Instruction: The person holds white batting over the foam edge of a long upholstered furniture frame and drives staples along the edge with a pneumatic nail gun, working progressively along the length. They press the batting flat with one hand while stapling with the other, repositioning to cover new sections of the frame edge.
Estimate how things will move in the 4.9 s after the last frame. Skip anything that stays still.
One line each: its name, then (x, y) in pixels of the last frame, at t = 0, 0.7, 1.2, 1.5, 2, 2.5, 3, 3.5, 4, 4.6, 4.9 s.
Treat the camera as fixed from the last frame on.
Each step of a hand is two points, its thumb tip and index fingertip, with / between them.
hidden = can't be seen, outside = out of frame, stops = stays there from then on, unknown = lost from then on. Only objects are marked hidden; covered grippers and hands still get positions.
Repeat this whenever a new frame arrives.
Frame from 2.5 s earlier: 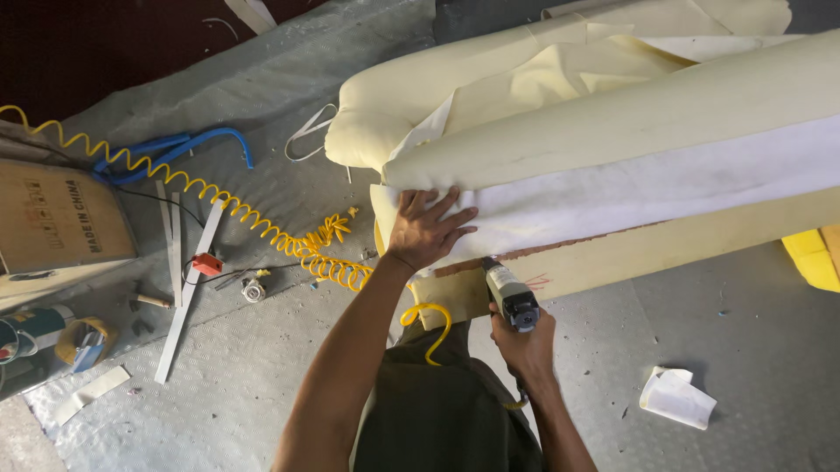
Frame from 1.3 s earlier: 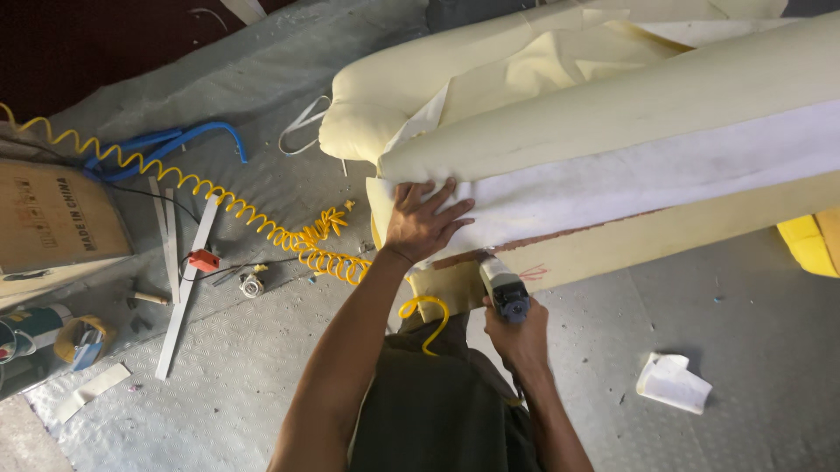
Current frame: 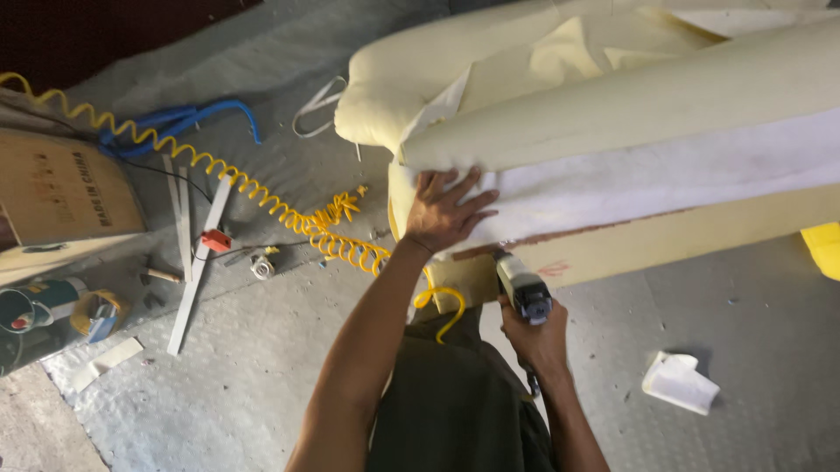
pneumatic staple gun: (524, 288) (494, 292) (503, 310) (505, 298) (524, 304) (528, 298) (537, 285) (607, 318) (681, 394) (677, 365) (675, 357)
cream upholstery cover with white backing: (630, 177) (632, 179) (636, 188) (643, 179) (646, 183) (650, 176) (645, 169) (665, 146) (678, 187) (669, 175) (663, 174)
left hand: (494, 216)/(497, 194) (503, 211)/(506, 189) (502, 219)/(505, 197) (505, 216)/(505, 193) (503, 219)/(507, 197) (500, 217)/(504, 194) (492, 210)/(497, 187) (478, 189)/(479, 153) (466, 255)/(468, 248) (462, 264)/(468, 234) (464, 247)/(460, 218)
right hand: (506, 304)/(504, 304) (483, 314)/(484, 299) (492, 332)/(493, 314) (496, 320)/(493, 306) (508, 326)/(507, 311) (508, 310)/(509, 306) (517, 301)/(516, 299) (580, 324)/(586, 295) (662, 382)/(685, 370) (659, 355)/(682, 340) (656, 349)/(678, 332)

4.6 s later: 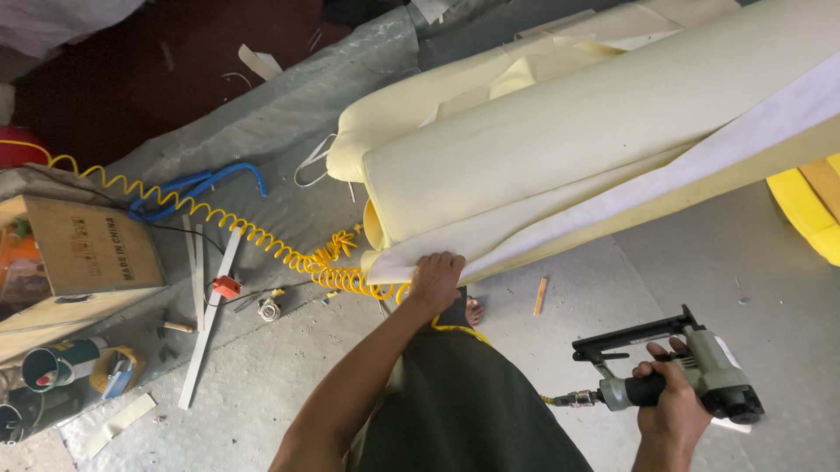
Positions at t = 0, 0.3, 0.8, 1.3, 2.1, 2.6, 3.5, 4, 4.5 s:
pneumatic staple gun: (680, 368) (678, 362) (677, 365) (663, 387) (674, 378) (678, 369) (651, 362) (628, 351) (636, 344)
cream upholstery cover with white backing: (630, 187) (624, 188) (621, 203) (613, 222) (612, 215) (602, 163) (630, 170) (655, 168) (663, 149)
left hand: (458, 296)/(459, 265) (457, 279)/(449, 251) (454, 289)/(455, 267) (441, 297)/(445, 284) (448, 318)/(447, 268) (401, 178)/(403, 174) (430, 269)/(377, 215) (437, 266)/(395, 217) (434, 270)/(378, 222)
right hand: (659, 360)/(680, 342) (656, 355)/(675, 336) (655, 362)/(674, 342) (641, 384)/(663, 362) (655, 372)/(674, 354) (652, 363)/(671, 338) (622, 370)/(635, 336) (607, 377)/(606, 329) (610, 367)/(612, 319)

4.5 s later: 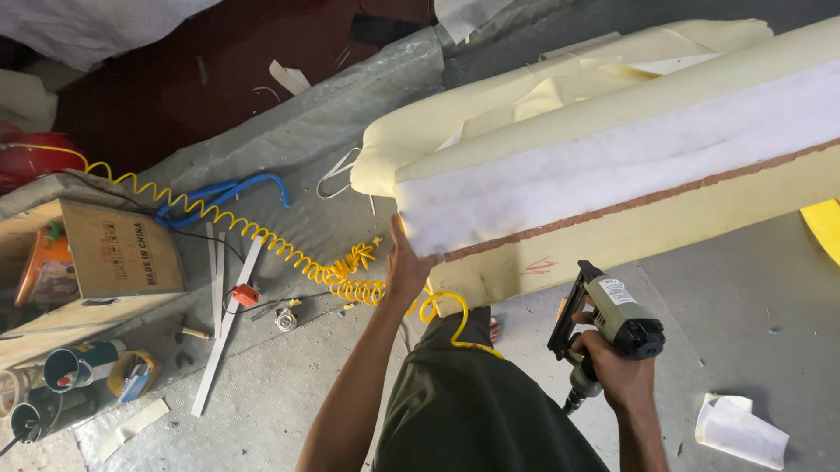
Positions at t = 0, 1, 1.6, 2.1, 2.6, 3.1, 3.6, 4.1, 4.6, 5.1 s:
pneumatic staple gun: (609, 319) (665, 358) (658, 379) (655, 376) (651, 367) (640, 370) (629, 383) (624, 353) (553, 282) (575, 299)
cream upholstery cover with white backing: (637, 157) (629, 220) (651, 229) (646, 225) (640, 226) (642, 213) (623, 218) (628, 189) (626, 154) (624, 172)
left hand: (440, 257)/(393, 213) (428, 331)/(443, 317) (494, 334)/(489, 297) (502, 303)/(504, 290) (492, 315)/(495, 308) (519, 282)/(525, 261) (502, 281)/(503, 271) (501, 215)/(497, 196) (506, 208)/(509, 157) (526, 237)/(534, 179)
right hand: (586, 337)/(590, 298) (643, 360)/(656, 330) (637, 376)/(655, 354) (634, 374)/(653, 353) (630, 364)/(648, 345) (619, 365)/(639, 347) (611, 377)/(633, 363) (602, 352)/(621, 333) (543, 293)/(542, 275) (561, 313)/(560, 292)

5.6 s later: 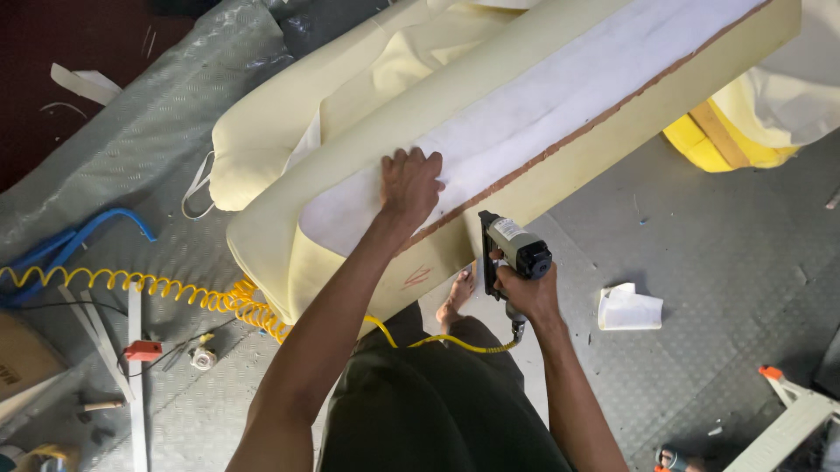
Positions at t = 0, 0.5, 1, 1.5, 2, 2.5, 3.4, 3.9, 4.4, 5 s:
pneumatic staple gun: (512, 254) (481, 233) (471, 232) (472, 247) (470, 235) (478, 238) (481, 240) (482, 249) (480, 245) (478, 255)
cream upholstery cover with white backing: (518, 121) (517, 108) (516, 109) (517, 128) (515, 120) (509, 127) (514, 124) (504, 141) (513, 127) (505, 139)
left hand: (442, 188)/(435, 167) (434, 210)/(407, 136) (435, 211)/(406, 142) (439, 231)/(414, 167) (435, 221)/(412, 154) (432, 220)/(416, 156) (435, 212)/(421, 150) (436, 222)/(424, 164) (428, 219)/(425, 153) (432, 223)/(429, 163)
right hand: (505, 269)/(498, 252) (474, 252)/(469, 241) (469, 252)/(465, 240) (469, 266)/(469, 255) (462, 252)/(471, 247) (473, 257)/(469, 253) (475, 258)/(470, 249) (472, 264)/(472, 260) (474, 264)/(468, 258) (468, 271)/(465, 270)

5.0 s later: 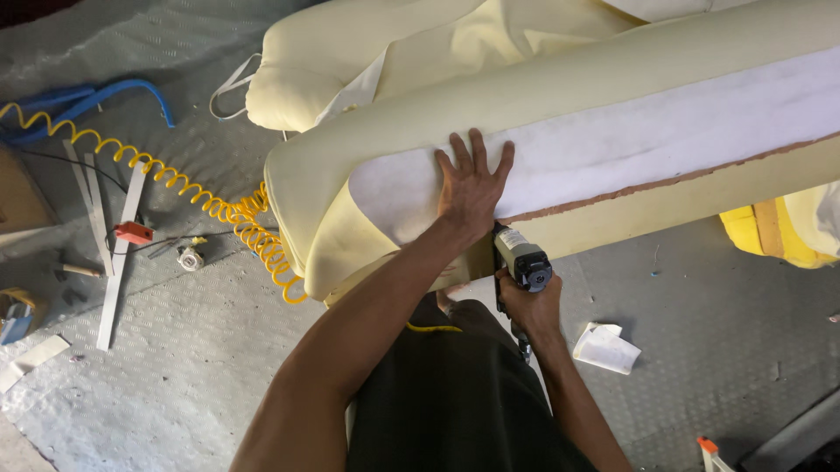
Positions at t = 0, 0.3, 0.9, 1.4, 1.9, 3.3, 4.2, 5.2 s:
pneumatic staple gun: (521, 261) (523, 259) (524, 258) (526, 263) (519, 262) (513, 259) (520, 272) (585, 295)
left hand: (482, 209)/(506, 142) (486, 210)/(508, 141) (480, 207)/(507, 143) (481, 207)/(512, 138) (482, 210)/(511, 143) (468, 214)/(510, 146) (476, 220)/(508, 147) (489, 199)/(498, 169)
right hand: (504, 274)/(500, 272) (507, 274)/(504, 265) (507, 274)/(504, 268) (510, 278)/(506, 271) (505, 279)/(500, 271) (499, 278)/(493, 268) (505, 287)/(500, 276) (567, 306)/(579, 280)

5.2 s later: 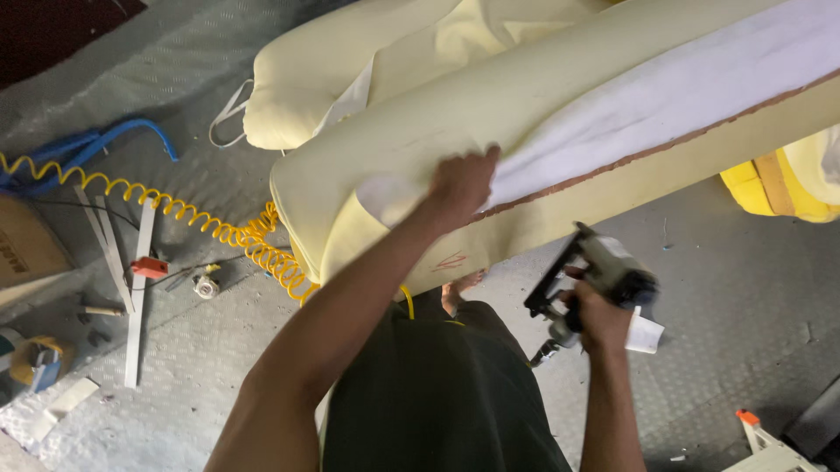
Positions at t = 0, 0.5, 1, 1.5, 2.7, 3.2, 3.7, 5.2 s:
pneumatic staple gun: (593, 275) (666, 361) (673, 321) (683, 309) (692, 277) (707, 264) (704, 223) (736, 181)
cream upholstery cover with white backing: (591, 131) (617, 191) (609, 192) (601, 182) (611, 179) (617, 149) (607, 118) (603, 99)
left hand: (484, 192)/(489, 161) (491, 266)/(491, 251) (450, 264)/(449, 241) (453, 278)/(433, 257) (313, 304)/(313, 306) (213, 220)/(223, 222) (350, 185)/(332, 166) (601, 151)/(617, 59)
right hand: (576, 289)/(585, 261) (650, 354)/(668, 337) (657, 318)/(672, 295) (667, 307)/(680, 282) (676, 271)/(693, 252) (691, 259)/(705, 240) (687, 223)/(702, 202) (720, 199)/(720, 174)

